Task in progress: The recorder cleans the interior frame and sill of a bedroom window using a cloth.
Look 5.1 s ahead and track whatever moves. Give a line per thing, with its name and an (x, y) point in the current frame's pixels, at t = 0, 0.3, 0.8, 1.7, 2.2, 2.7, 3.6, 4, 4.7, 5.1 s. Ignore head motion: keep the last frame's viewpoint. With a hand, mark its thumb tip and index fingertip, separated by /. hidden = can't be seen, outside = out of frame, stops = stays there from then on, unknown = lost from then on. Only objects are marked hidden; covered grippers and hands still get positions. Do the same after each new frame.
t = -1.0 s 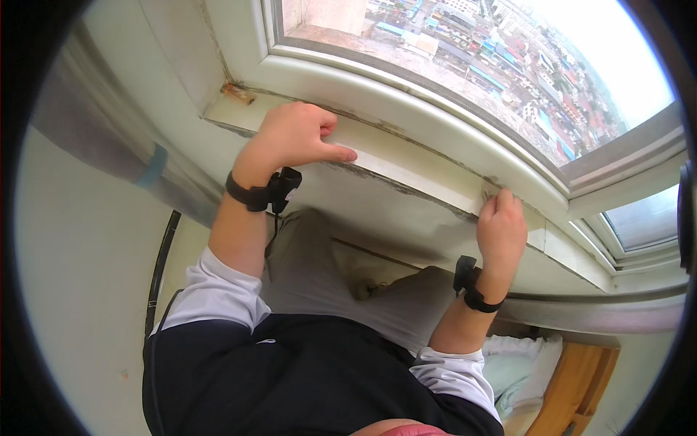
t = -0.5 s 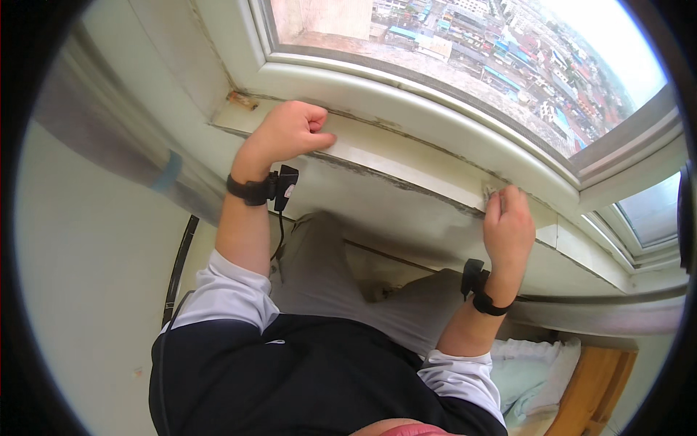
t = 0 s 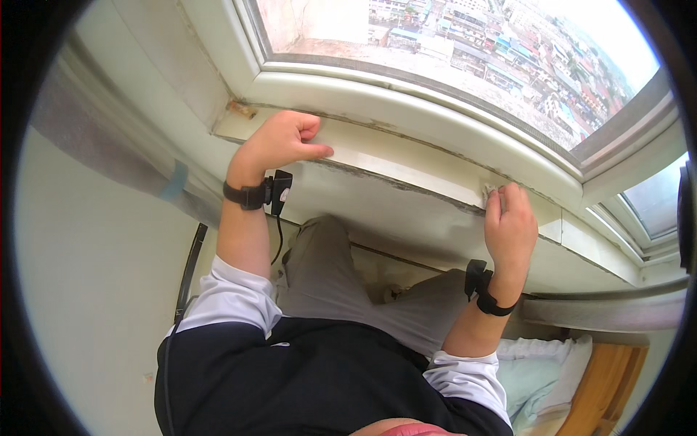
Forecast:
left hand: (327, 151)/(291, 137) (322, 138)/(288, 134) (323, 148)/(290, 135) (335, 137)/(299, 132) (335, 141)/(300, 135) (333, 141)/(298, 135) (338, 136)/(304, 140) (331, 142)/(299, 138) (335, 138)/(299, 136) (335, 136)/(299, 136)

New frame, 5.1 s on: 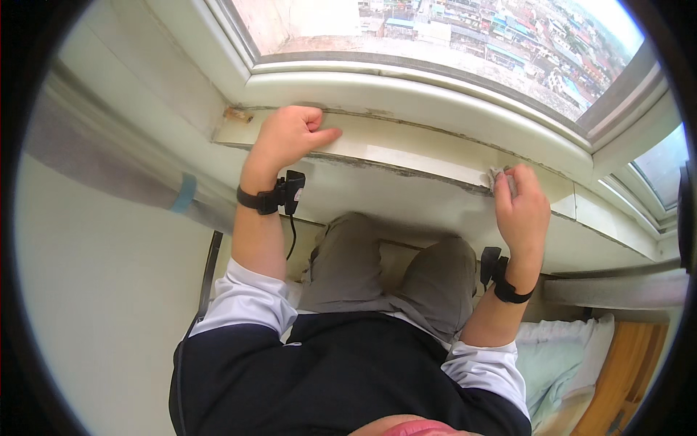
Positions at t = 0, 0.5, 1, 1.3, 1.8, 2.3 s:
left hand: (335, 132)/(299, 136) (339, 140)/(302, 141) (354, 144)/(314, 145) stops

